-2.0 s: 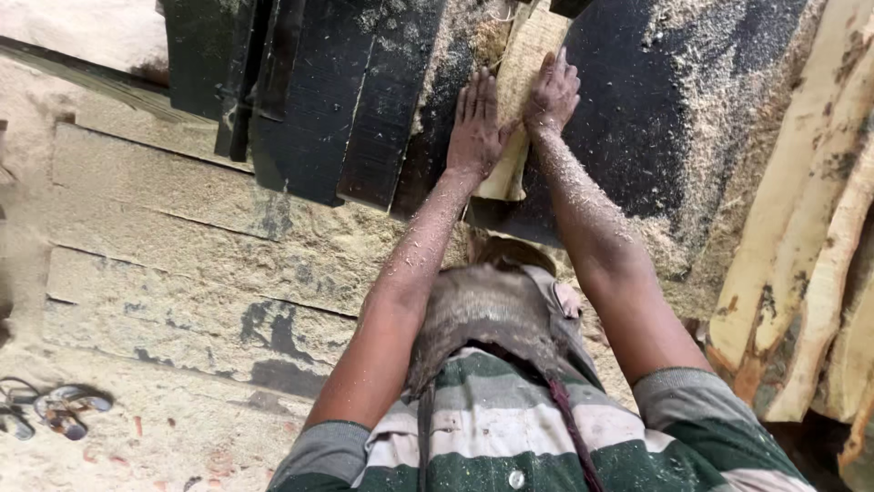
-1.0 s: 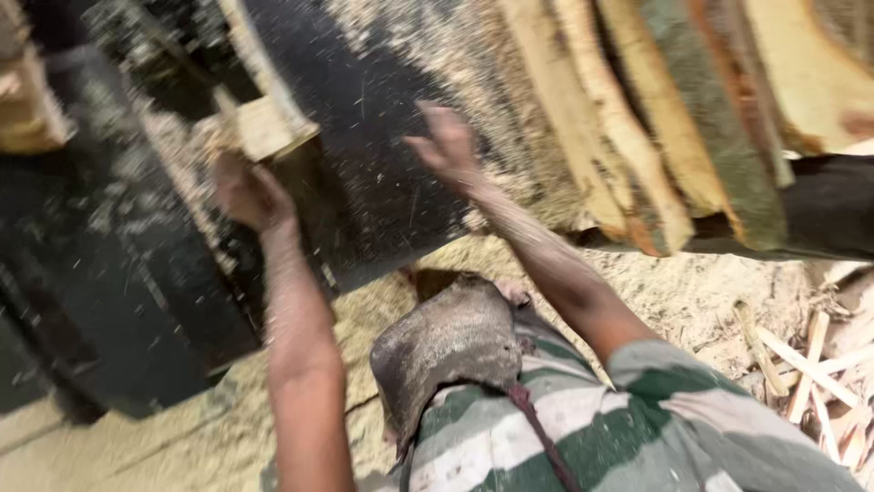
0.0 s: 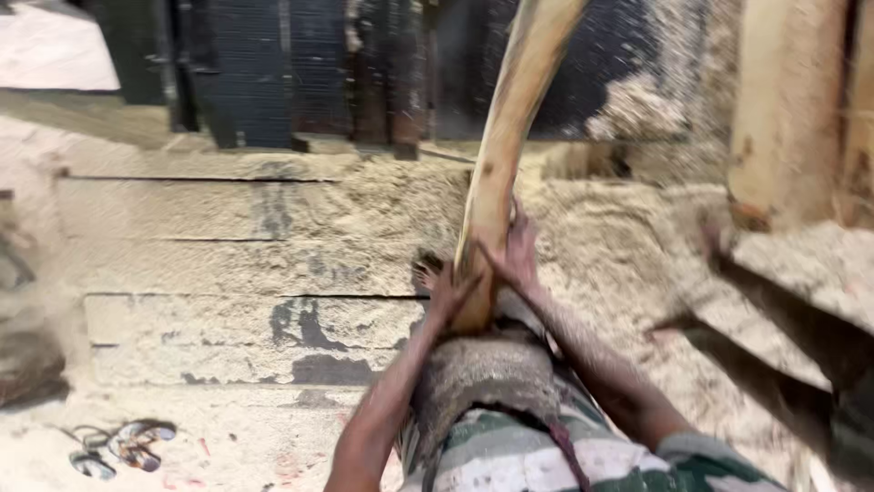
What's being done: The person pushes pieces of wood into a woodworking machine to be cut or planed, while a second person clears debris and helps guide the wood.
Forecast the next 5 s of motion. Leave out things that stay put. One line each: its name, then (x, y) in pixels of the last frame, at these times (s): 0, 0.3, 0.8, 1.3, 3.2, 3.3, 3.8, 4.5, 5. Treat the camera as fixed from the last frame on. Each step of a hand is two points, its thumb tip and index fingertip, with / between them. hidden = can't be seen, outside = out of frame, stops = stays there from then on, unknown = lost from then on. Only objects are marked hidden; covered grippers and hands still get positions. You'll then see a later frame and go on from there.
pale squared wood plank: outside outside outside outside outside outside (460, 29) (394, 61) (414, 9)
curved orange-tinted wood plank: (505, 144) (421, 154) (383, 98) outside outside outside outside outside outside
left hand: (481, 277)/(461, 257) (443, 290)/(434, 276) (429, 235)/(413, 228) (445, 136)/(410, 99) (409, 111)/(391, 86) (400, 167)/(392, 145) (451, 184)/(434, 172) (424, 241)/(422, 220) (450, 126)/(408, 66)
right hand: (474, 238)/(520, 201) (447, 235)/(467, 203) (433, 177)/(450, 147) (459, 82)/(464, 63) outside outside (457, 87)/(519, 48) (397, 166)/(449, 128) (415, 57)/(472, 27)

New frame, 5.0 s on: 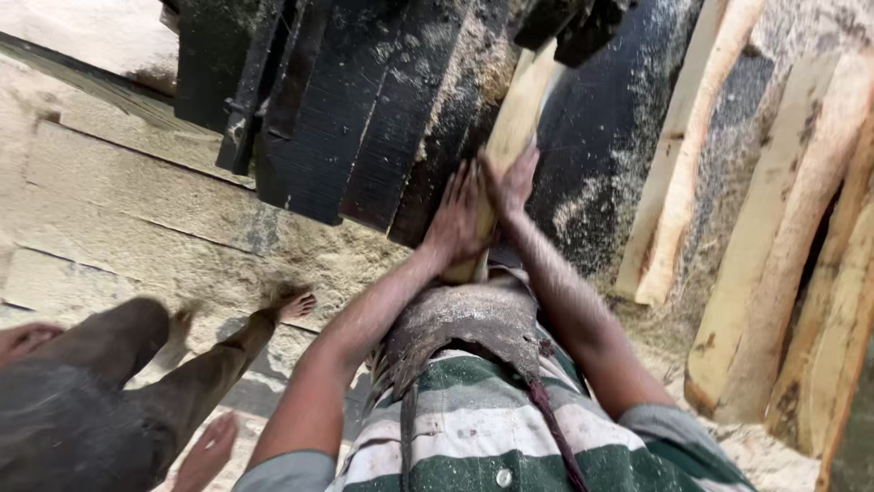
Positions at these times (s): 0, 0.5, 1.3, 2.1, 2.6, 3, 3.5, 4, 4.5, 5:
pale squared wood plank: (512, 137) (514, 128) (523, 111) hidden hidden (720, 87) (720, 87) (720, 87) (699, 108) (538, 204)
curved orange-tinted wood plank: (690, 150) (690, 150) (699, 171) (503, 252) (500, 155) (566, 83) (632, 78) (637, 48) (572, 97) (745, 54)
left hand: (503, 229)/(480, 169) (471, 232)/(472, 192) (489, 172)/(492, 149) (448, 342)/(432, 317) (450, 293)/(433, 269) (545, 203)/(508, 139) (541, 187)/(531, 139) (517, 151)/(534, 109) (494, 150)/(505, 115) (469, 329)/(458, 313)
right hand: (479, 150)/(536, 136) (506, 187)/(517, 168) (604, 155)/(663, 143) (447, 271)/(507, 243) (447, 221)/(502, 187) (501, 131)/(552, 102) (537, 121)/(553, 113) (547, 113)/(560, 97) (653, 172)/(696, 172) (488, 252)/(529, 238)

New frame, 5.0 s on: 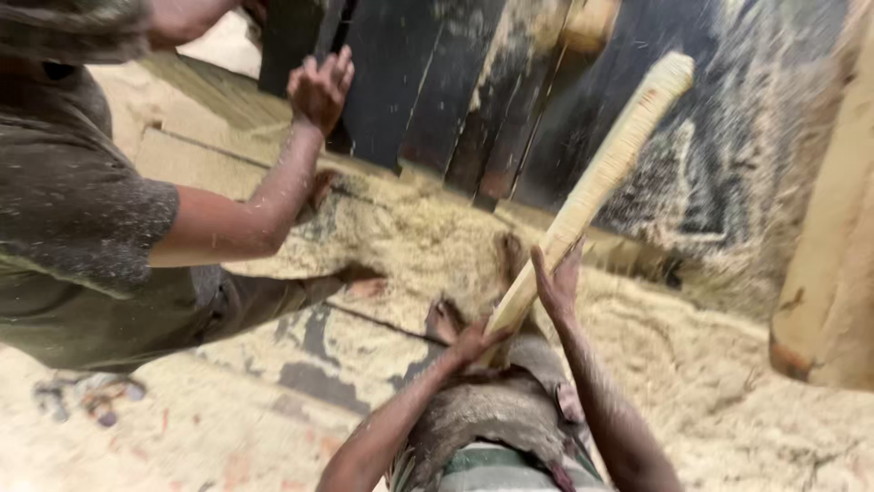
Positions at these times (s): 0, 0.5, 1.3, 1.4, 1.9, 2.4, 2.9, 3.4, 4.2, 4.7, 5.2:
pale squared wood plank: (590, 198) (533, 145) (577, 64) (577, 74) (582, 95) (600, 57) (599, 52) (599, 52) hidden hidden hidden
curved orange-tinted wood plank: (590, 23) (590, 23) (590, 23) (590, 23) (590, 23) (590, 23) (863, 113) (650, 169) (561, 219) (543, 210) (545, 179)
left hand: (512, 329)/(502, 314) (474, 301)/(461, 288) (570, 149)/(546, 91) (550, 173)/(548, 112) (539, 201)/(533, 175) (568, 105)/(588, 68) (594, 135)/(601, 107) (576, 322)/(553, 293) (509, 334)/(502, 326) (497, 337)/(500, 331) (494, 307)/(490, 300)
right hand: (534, 247)/(580, 234) (477, 209)/(534, 192) (553, 73)/(608, 58) (551, 90)/(598, 76) (541, 144)/(582, 124) (660, 96)/(700, 55) (781, 154)/(846, 160) (585, 283)/(567, 281) (517, 276)/(564, 246) (501, 277)/(546, 244) (501, 241)/(548, 206)

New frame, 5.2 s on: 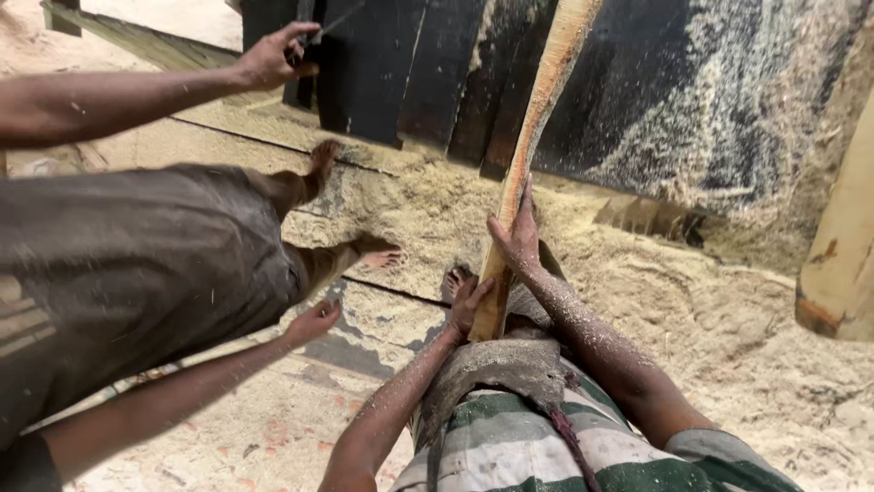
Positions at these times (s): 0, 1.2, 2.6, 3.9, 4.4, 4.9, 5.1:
curved orange-tinted wood plank: (529, 150) (571, 84) (565, 26) hidden hidden hidden hidden
thin pale wood strip: hidden hidden (618, 125) (548, 95) (565, 63) (542, 15) (542, 3)
left hand: (488, 282)/(485, 274) (536, 188)/(533, 134) (548, 197)/(554, 197) (527, 194)/(487, 194) (543, 180)/(524, 143) (526, 76)/(521, 54) (551, 76)/(522, 20)
right hand: (489, 217)/(535, 177) (566, 97)/(582, 72) (566, 196)/(585, 184) (527, 91)/(564, 83) (536, 108)/(556, 96) (546, 68)/(573, 30) (599, 133)/(626, 103)

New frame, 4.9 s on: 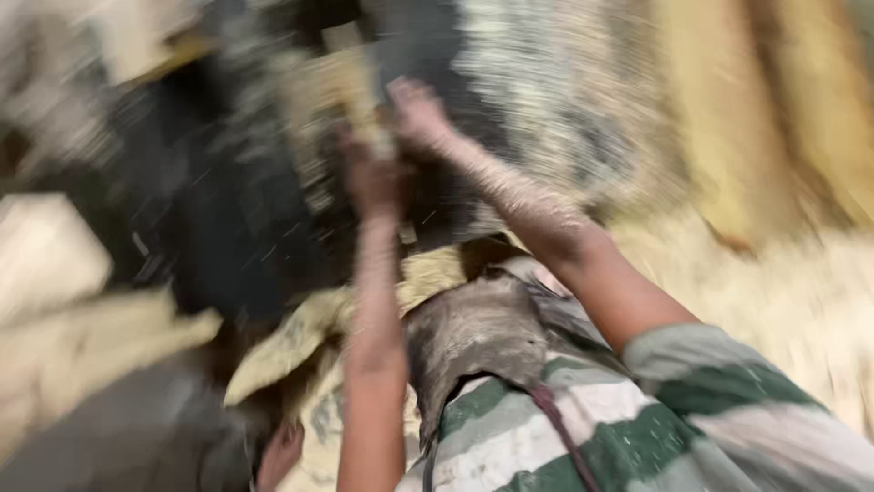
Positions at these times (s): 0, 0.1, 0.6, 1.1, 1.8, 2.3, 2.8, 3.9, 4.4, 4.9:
thin slab with green bark: hidden outside outside (766, 167) (426, 216) (389, 126) (408, 111) (365, 70) (366, 78) (366, 78)
thin slab with reddish-brown bark: hidden hidden outside outside outside outside outside outside (872, 232) (713, 164)
left hand: (370, 147)/(358, 128) (392, 135)/(336, 108) (487, 252)/(466, 228) (541, 253)/(527, 238) (472, 355)/(454, 341) (433, 249)/(423, 254) (442, 241)/(398, 222) (409, 154)/(363, 106) (443, 247)/(423, 228) (572, 243)/(564, 235)
right hand: (389, 126)/(394, 85) (462, 161)/(472, 123) (844, 309)/outside (696, 237)/(717, 208) (419, 272)/(452, 226) (377, 133)/(403, 103) (396, 186)/(430, 162) (601, 162)/(633, 152) (833, 291)/outside (598, 262)/(593, 248)

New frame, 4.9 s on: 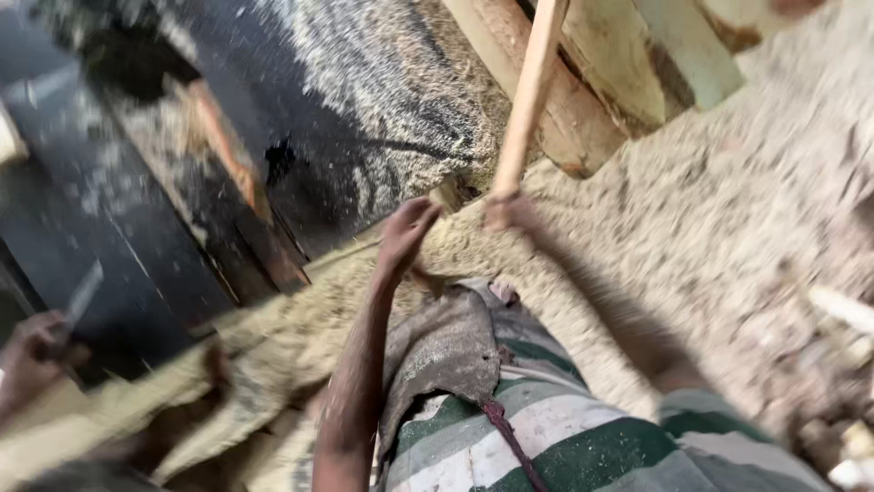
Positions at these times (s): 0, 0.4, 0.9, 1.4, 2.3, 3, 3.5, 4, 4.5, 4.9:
thin slab with reddish-brown bark: (530, 96) (368, 196) (258, 276) (199, 218) (166, 195) (170, 142) (223, 206) (223, 206) (223, 206) hidden
wide rough wood slab: (615, 61) (615, 61) (615, 61) (615, 61) (615, 61) (615, 61) (615, 61) (567, 161) (448, 206) (397, 295)
left hand: (437, 215)/(437, 210) (393, 336)/(393, 333) (380, 381)/(390, 378) (306, 281)/(320, 300) (286, 261)/(252, 250) (258, 182)/(197, 182) (397, 337)/(376, 317) (460, 278)/(449, 259) (421, 296)/(419, 290) (451, 403)/(430, 388)
right hand: (480, 223)/(478, 212) (392, 306)/(407, 294) (314, 332)/(320, 283) (249, 204)/(257, 173) (271, 214)/(289, 193) (445, 226)/(483, 187) (676, 176)/(669, 177) (600, 251)/(596, 253) (465, 249)/(470, 239) (447, 329)/(470, 289)

